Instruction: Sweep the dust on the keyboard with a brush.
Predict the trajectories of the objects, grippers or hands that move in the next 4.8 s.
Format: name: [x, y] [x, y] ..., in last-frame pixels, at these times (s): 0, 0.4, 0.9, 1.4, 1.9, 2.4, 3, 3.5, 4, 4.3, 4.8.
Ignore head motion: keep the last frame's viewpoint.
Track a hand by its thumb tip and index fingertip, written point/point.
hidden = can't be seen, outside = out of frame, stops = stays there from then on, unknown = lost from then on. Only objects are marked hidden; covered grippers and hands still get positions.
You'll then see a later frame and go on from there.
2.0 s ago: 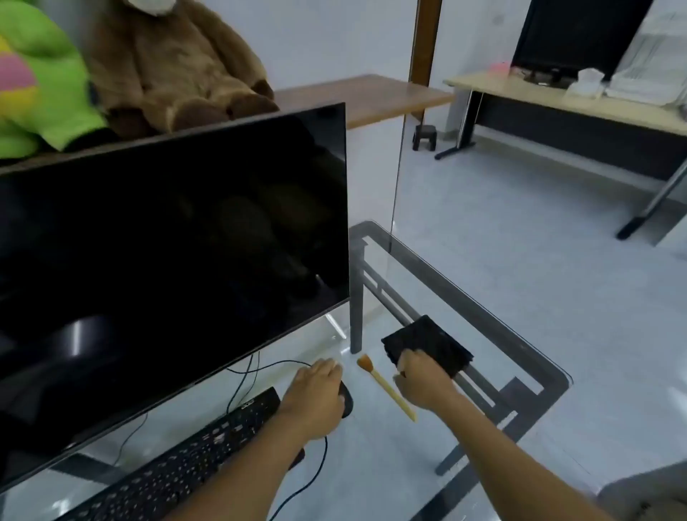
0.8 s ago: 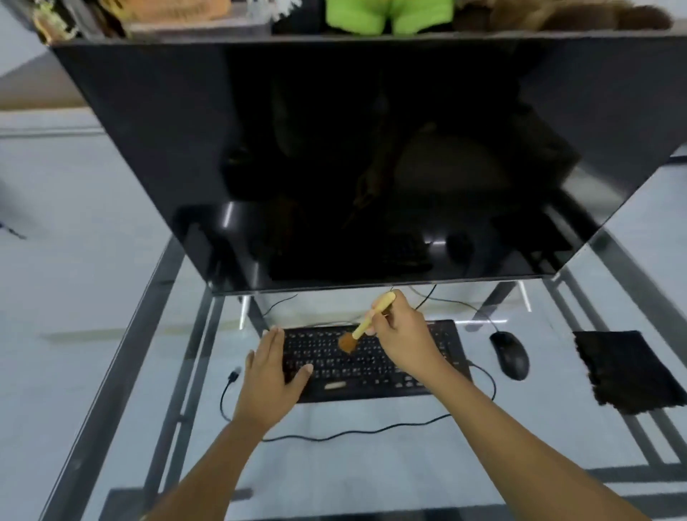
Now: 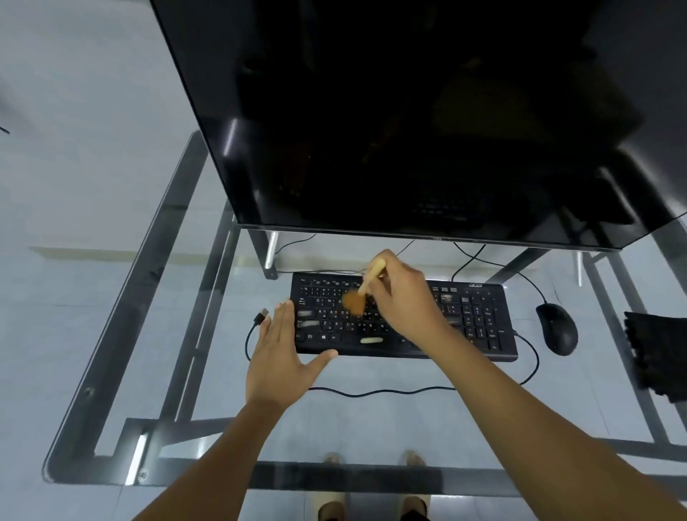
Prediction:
small yellow-handled brush: [365, 286] [352, 263] [331, 250] [377, 268] [352, 304] [358, 277] [412, 255] [438, 262] [452, 278] [461, 285] [442, 272]
left hand: [336, 350]/[288, 301] [334, 347]/[286, 300] [334, 348]/[288, 300] [334, 349]/[288, 300] [339, 353]/[288, 301] [336, 349]/[288, 302] [335, 349]/[287, 301] [356, 350]/[314, 294] [403, 353]/[367, 298] stops
right hand: [371, 276]/[370, 277] [360, 257]/[358, 256] [337, 251]/[335, 249] [381, 266]/[382, 263] [359, 290]/[361, 291] [359, 262]/[362, 266] [414, 248]/[417, 249] [439, 259]/[436, 261] [454, 276]/[450, 274] [462, 275]/[462, 279] [442, 263]/[443, 267]

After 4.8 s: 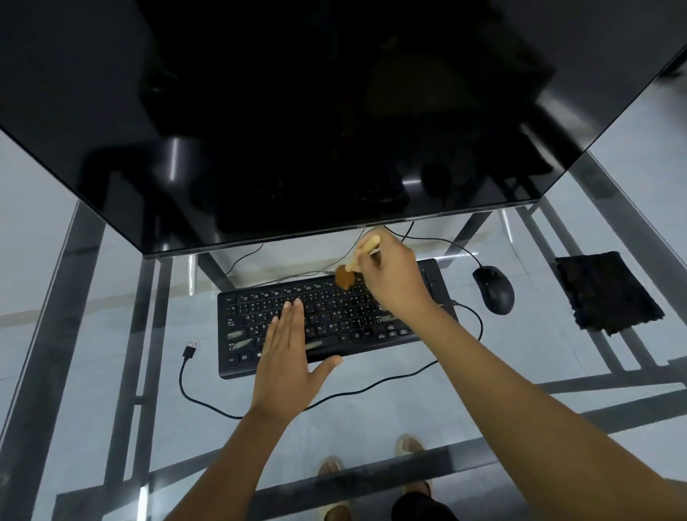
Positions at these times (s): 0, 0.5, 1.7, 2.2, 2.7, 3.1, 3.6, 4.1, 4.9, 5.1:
small yellow-handled brush: [357, 261] [324, 255] [230, 259] [284, 278] [283, 310] [264, 266] [238, 271] [289, 279] [311, 292] [348, 270]
left hand: [340, 351]/[299, 302] [314, 352]/[279, 311] [265, 363]/[209, 329] [263, 362]/[215, 329] [267, 361]/[215, 328] [268, 361]/[215, 328] [269, 362]/[217, 330] [267, 362]/[215, 329] [269, 370]/[215, 330] [291, 364]/[239, 312]
right hand: [358, 252]/[359, 256] [323, 249]/[325, 252] [230, 261]/[233, 262] [282, 269]/[284, 272] [281, 286]/[286, 291] [262, 254]/[269, 258] [239, 264]/[242, 269] [288, 259]/[291, 263] [313, 281]/[313, 284] [353, 266]/[349, 265]

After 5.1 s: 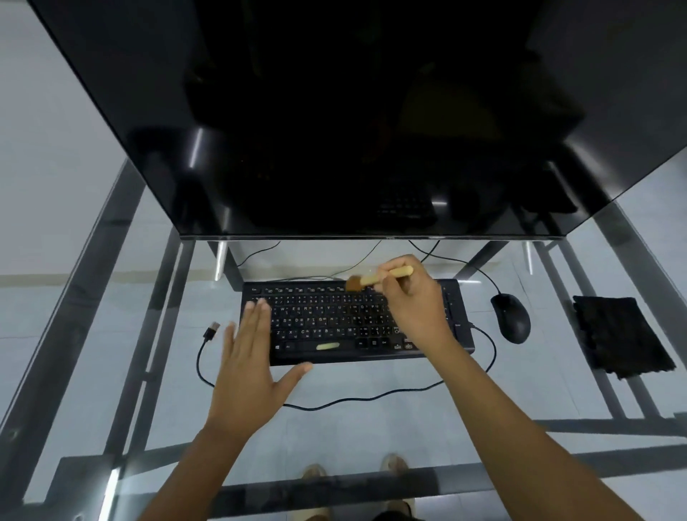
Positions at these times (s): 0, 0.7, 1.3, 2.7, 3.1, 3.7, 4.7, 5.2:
small yellow-handled brush: [379, 277] [410, 295] [482, 284] [477, 277] [472, 293] [475, 304] [403, 277] [364, 271]
left hand: [311, 361]/[267, 303] [382, 360]/[340, 295] [429, 346]/[392, 276] [430, 348]/[393, 279] [429, 348]/[394, 278] [428, 349]/[392, 280] [321, 361]/[268, 304] [290, 355]/[232, 314]
right hand: [385, 274]/[380, 273] [411, 292]/[407, 294] [491, 272]/[485, 277] [485, 264]/[483, 270] [488, 273]/[483, 277] [486, 286]/[485, 292] [404, 265]/[405, 272] [362, 263]/[363, 268]

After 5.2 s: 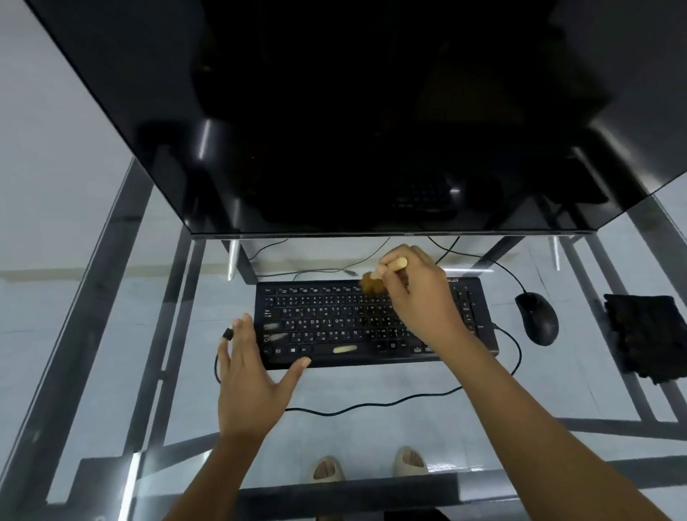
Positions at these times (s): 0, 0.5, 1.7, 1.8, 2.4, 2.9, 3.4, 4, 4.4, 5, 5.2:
small yellow-handled brush: [384, 273] [348, 274] [297, 285] [323, 273] [374, 271] [295, 344] [361, 274] [312, 285] [310, 265] [341, 292] [339, 322]
right hand: [382, 265]/[382, 269] [343, 270]/[342, 272] [312, 271]/[305, 273] [333, 268]/[325, 267] [379, 269]/[372, 269] [299, 333]/[297, 338] [370, 262]/[365, 267] [324, 269]/[321, 273] [310, 263]/[306, 264] [353, 281]/[348, 282] [344, 304]/[343, 309]

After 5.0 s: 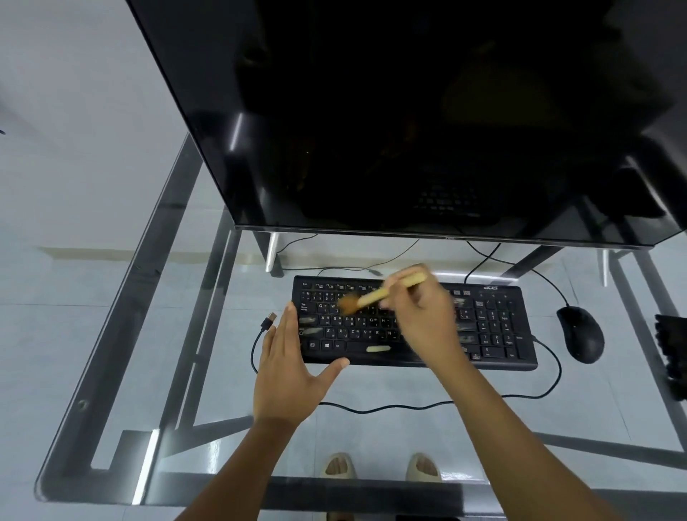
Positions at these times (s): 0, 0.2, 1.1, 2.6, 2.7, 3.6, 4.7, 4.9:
small yellow-handled brush: [382, 292] [379, 322] [373, 273] [391, 307] [430, 276] [465, 294] [572, 295] [558, 303]
left hand: [348, 359]/[291, 304] [348, 360]/[292, 304] [348, 358]/[291, 304] [345, 359]/[289, 304] [344, 355]/[289, 302] [422, 356]/[374, 284] [489, 361]/[451, 280] [489, 363]/[450, 280]
right hand: [395, 282]/[390, 283] [384, 304]/[384, 309] [375, 261]/[374, 266] [397, 286]/[398, 292] [430, 269]/[425, 272] [475, 285]/[471, 289] [579, 286]/[575, 291] [567, 296]/[564, 300]

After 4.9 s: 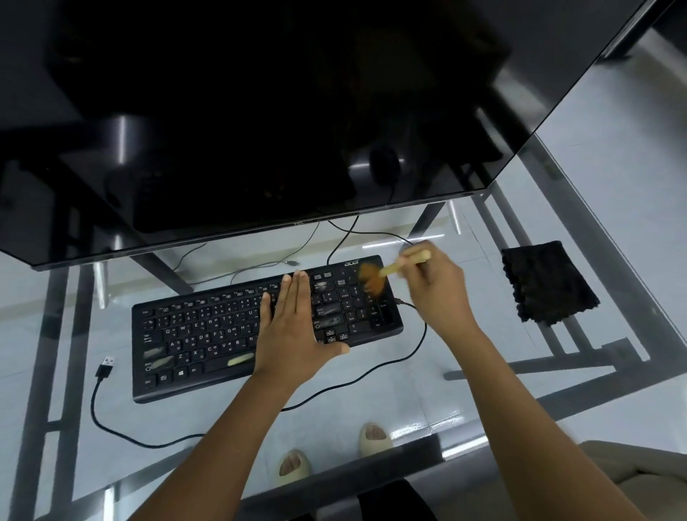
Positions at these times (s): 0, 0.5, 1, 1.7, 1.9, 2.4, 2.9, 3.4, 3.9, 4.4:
small yellow-handled brush: [395, 266] [401, 302] [379, 272] [291, 296] [288, 276] [238, 285] [177, 356] [176, 317] [121, 302] [175, 311]
left hand: [352, 339]/[300, 268] [353, 341]/[300, 270] [350, 340]/[301, 270] [217, 376]/[137, 336] [204, 378]/[123, 343] [202, 382]/[120, 348] [197, 386]/[112, 350] [192, 381]/[112, 351] [194, 379]/[113, 350] [199, 380]/[117, 349]
right hand: [400, 258]/[400, 262] [404, 282]/[405, 290] [390, 252]/[388, 259] [296, 278]/[295, 281] [287, 270]/[286, 273] [240, 275]/[237, 280] [167, 336]/[174, 341] [173, 289]/[176, 297] [121, 284]/[124, 291] [182, 290]/[176, 299]

